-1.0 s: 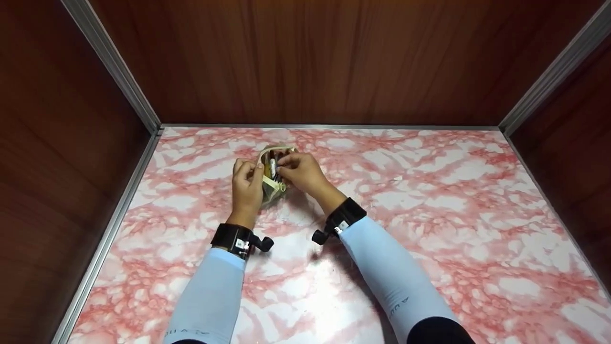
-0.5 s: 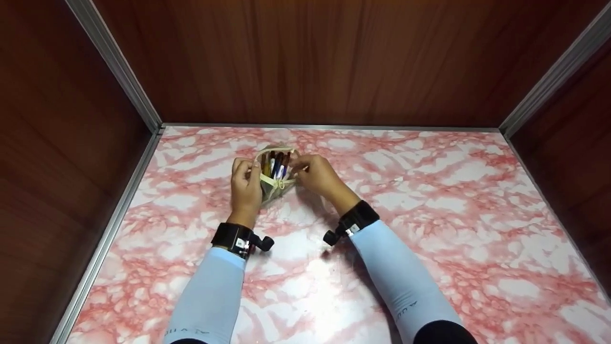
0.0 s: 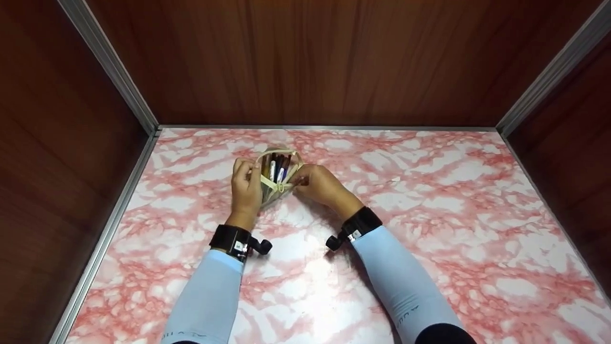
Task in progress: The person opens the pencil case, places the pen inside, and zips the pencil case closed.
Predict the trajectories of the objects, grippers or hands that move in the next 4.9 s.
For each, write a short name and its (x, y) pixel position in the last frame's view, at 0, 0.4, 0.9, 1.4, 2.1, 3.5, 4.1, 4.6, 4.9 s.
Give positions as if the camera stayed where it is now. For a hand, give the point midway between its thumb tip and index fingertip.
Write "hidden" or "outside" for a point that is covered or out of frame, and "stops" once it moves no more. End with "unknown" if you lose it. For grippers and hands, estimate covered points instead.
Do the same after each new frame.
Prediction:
translucent pencil case with pale yellow zipper: (278, 174) (292, 173) (304, 164) (305, 164) (304, 162) (302, 164) (300, 167) (309, 165) (315, 161)
left hand: (265, 166) (286, 172) (293, 168) (299, 178) (296, 176) (300, 175) (296, 176) (300, 180) (300, 181)
right hand: (299, 184) (306, 169) (319, 161) (316, 162) (307, 179) (305, 160) (306, 147) (326, 129) (341, 116)

